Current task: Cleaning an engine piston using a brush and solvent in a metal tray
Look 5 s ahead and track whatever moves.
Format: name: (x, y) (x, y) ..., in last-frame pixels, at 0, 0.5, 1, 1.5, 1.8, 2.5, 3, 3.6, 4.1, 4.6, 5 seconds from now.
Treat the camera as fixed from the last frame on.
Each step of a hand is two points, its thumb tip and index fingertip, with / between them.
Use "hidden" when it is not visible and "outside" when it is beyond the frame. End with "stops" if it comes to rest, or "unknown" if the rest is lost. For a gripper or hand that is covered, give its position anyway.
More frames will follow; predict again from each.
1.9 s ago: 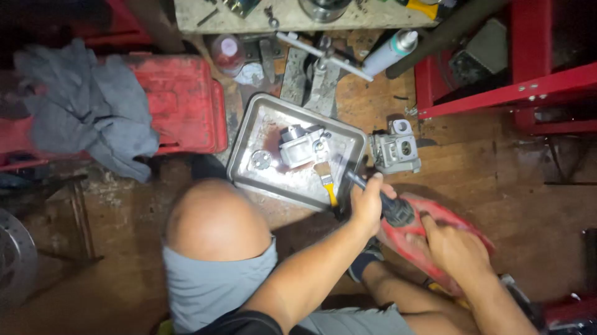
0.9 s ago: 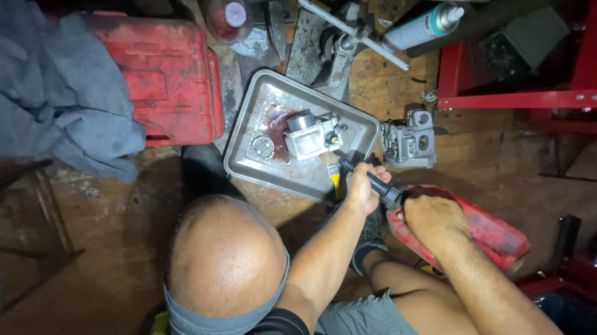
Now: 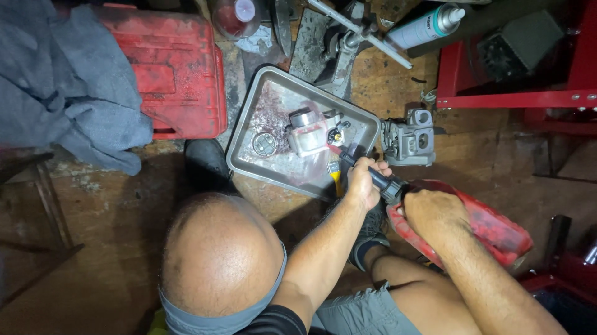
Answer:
red fuel can with black spout: (462, 224) (466, 229) (467, 231) (463, 227) (444, 228) (443, 205) (468, 163) (465, 145) stops
yellow-handled brush: (336, 174) (336, 174) (336, 174) (336, 174) (336, 174) (336, 174) (336, 174) (336, 174) (349, 168) (333, 151) (334, 138)
aluminium engine cylinder block: (313, 132) (313, 132) (313, 132) (313, 132) (313, 132) (313, 132) (313, 132) (320, 129) (320, 133) (314, 148) (306, 148)
left hand: (374, 159)/(376, 160) (378, 165)/(378, 166) (378, 166)/(378, 167) (377, 164)/(377, 164) (381, 167)/(382, 167) (380, 239)/(362, 218) (302, 185)/(295, 179) (354, 144)/(337, 117) (328, 149)/(330, 122) (323, 147)/(328, 120) (300, 146)/(300, 137)
right hand: (417, 209)/(420, 216) (421, 216)/(424, 219) (422, 214)/(423, 219) (423, 213)/(423, 219) (420, 220)/(433, 223) (448, 223)/(455, 200) (503, 177)/(500, 169) (369, 196)/(378, 191) (353, 181)/(356, 179) (334, 168)/(340, 163) (333, 146)/(337, 136)

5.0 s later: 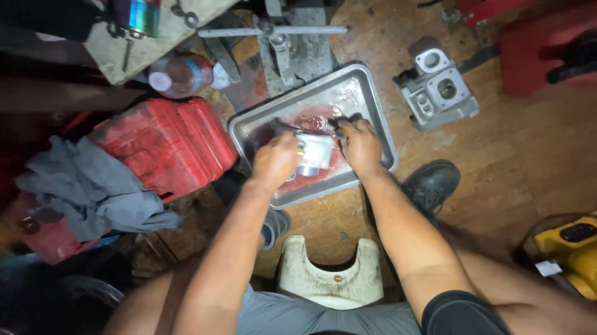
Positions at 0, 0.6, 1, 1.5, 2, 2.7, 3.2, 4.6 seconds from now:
yellow-handled brush: (343, 128) (342, 139) (319, 142) (322, 139) (309, 149) (336, 126) (351, 137) (320, 139)
aluminium engine cylinder block: (312, 153) (305, 147) (304, 146) (304, 147) (303, 143) (306, 145) stops
left hand: (299, 156)/(295, 148) (296, 159)/(286, 132) (295, 155)/(289, 131) (295, 155)/(288, 132) (293, 155)/(288, 132) (296, 155)/(288, 133) (297, 160)/(295, 132) (291, 164)/(293, 132)
right hand: (341, 139)/(341, 127) (321, 140)/(326, 131) (287, 153)/(289, 144) (309, 143)/(312, 139) (298, 154)/(302, 150) (320, 132)/(323, 124) (340, 137)/(344, 129) (306, 144)/(314, 147)

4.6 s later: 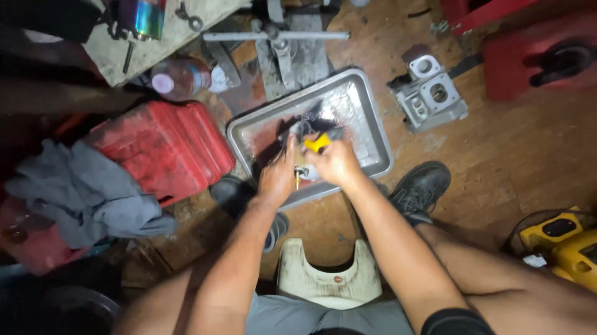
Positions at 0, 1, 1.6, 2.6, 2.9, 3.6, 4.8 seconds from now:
yellow-handled brush: (316, 144) (354, 137) (333, 150) (341, 167) (345, 168) (339, 170) (358, 152)
aluminium engine cylinder block: (301, 154) (317, 157) (308, 155) (310, 161) (308, 151) (312, 149) (304, 141)
left hand: (288, 170)/(290, 138) (300, 187)/(315, 154) (301, 187)/(305, 147) (299, 190)/(311, 156) (302, 183)/(305, 142) (297, 163)/(298, 128) (313, 125)/(292, 142)
right hand: (304, 149)/(311, 151) (344, 138)/(345, 130) (332, 155)/(329, 150) (331, 173)/(329, 161) (331, 166)/(336, 155) (325, 170)/(329, 160) (346, 150)/(343, 151)

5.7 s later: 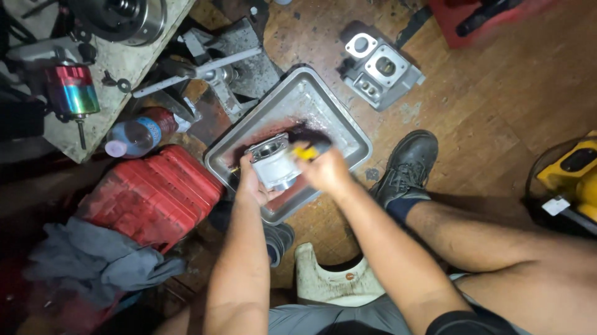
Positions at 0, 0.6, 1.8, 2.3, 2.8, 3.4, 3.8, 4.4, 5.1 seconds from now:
yellow-handled brush: (305, 153) (301, 143) (308, 148) (303, 155) (288, 169) (287, 167) (281, 183) (306, 174) (306, 182)
aluminium engine cylinder block: (273, 163) (269, 159) (264, 158) (260, 156) (259, 152) (261, 150) (270, 160) stops
left hand: (252, 149)/(273, 159) (259, 150)/(242, 140) (272, 173)/(238, 148) (271, 166)/(237, 150) (262, 161)/(232, 151) (258, 152)/(234, 158) (260, 150)/(279, 160) (260, 150)/(278, 156) (263, 151)/(260, 167)
right hand: (289, 159)/(291, 149) (287, 148)/(286, 138) (291, 150)/(296, 154) (281, 155)/(290, 156) (272, 175)/(272, 166) (272, 171)/(273, 162) (273, 187)/(276, 182) (289, 179)/(292, 174) (292, 187)/(289, 179)

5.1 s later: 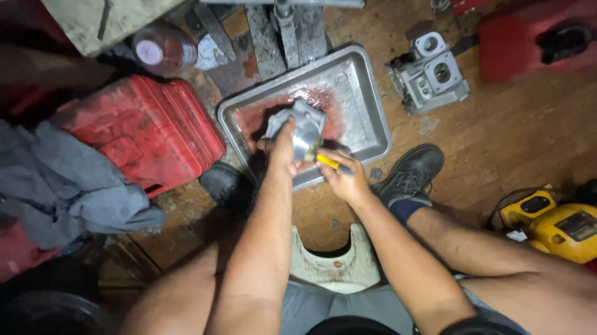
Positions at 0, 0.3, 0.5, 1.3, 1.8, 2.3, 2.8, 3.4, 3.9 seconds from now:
yellow-handled brush: (327, 161) (332, 164) (342, 155) (374, 161) (383, 168) (377, 177) (417, 126) (390, 163) (369, 138)
left hand: (297, 116)/(279, 133) (299, 116)/(274, 134) (303, 116)/(289, 132) (295, 113)/(296, 129) (302, 117)/(299, 131) (301, 111)/(301, 129) (299, 108)/(280, 121) (270, 103)/(275, 122) (282, 104)/(283, 119)
right hand: (319, 161)/(318, 152) (314, 161)/(315, 153) (311, 157)/(315, 147) (322, 164)/(323, 152) (323, 169)/(322, 154) (322, 173)/(322, 165) (340, 138)/(343, 128) (330, 162)/(330, 157) (301, 151)/(306, 149)

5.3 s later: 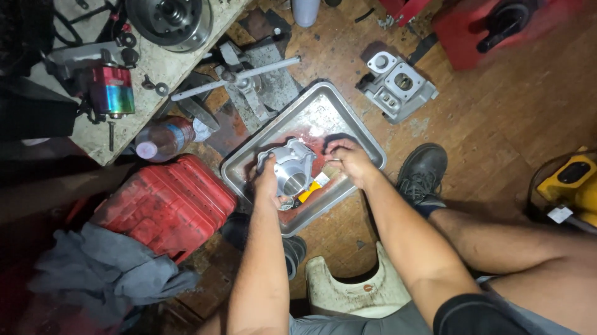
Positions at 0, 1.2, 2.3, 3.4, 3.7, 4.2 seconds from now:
yellow-handled brush: (314, 186) (334, 160) (342, 174) (338, 146) (333, 142) (337, 137)
left hand: (273, 152)/(261, 166) (285, 144)/(266, 155) (271, 145)/(264, 158) (271, 151)/(268, 161) stops
right hand: (332, 156)/(327, 144) (313, 172)/(314, 165) (323, 186)/(325, 180) (326, 153)/(330, 147) (319, 151)/(322, 148) (320, 149)/(325, 143)

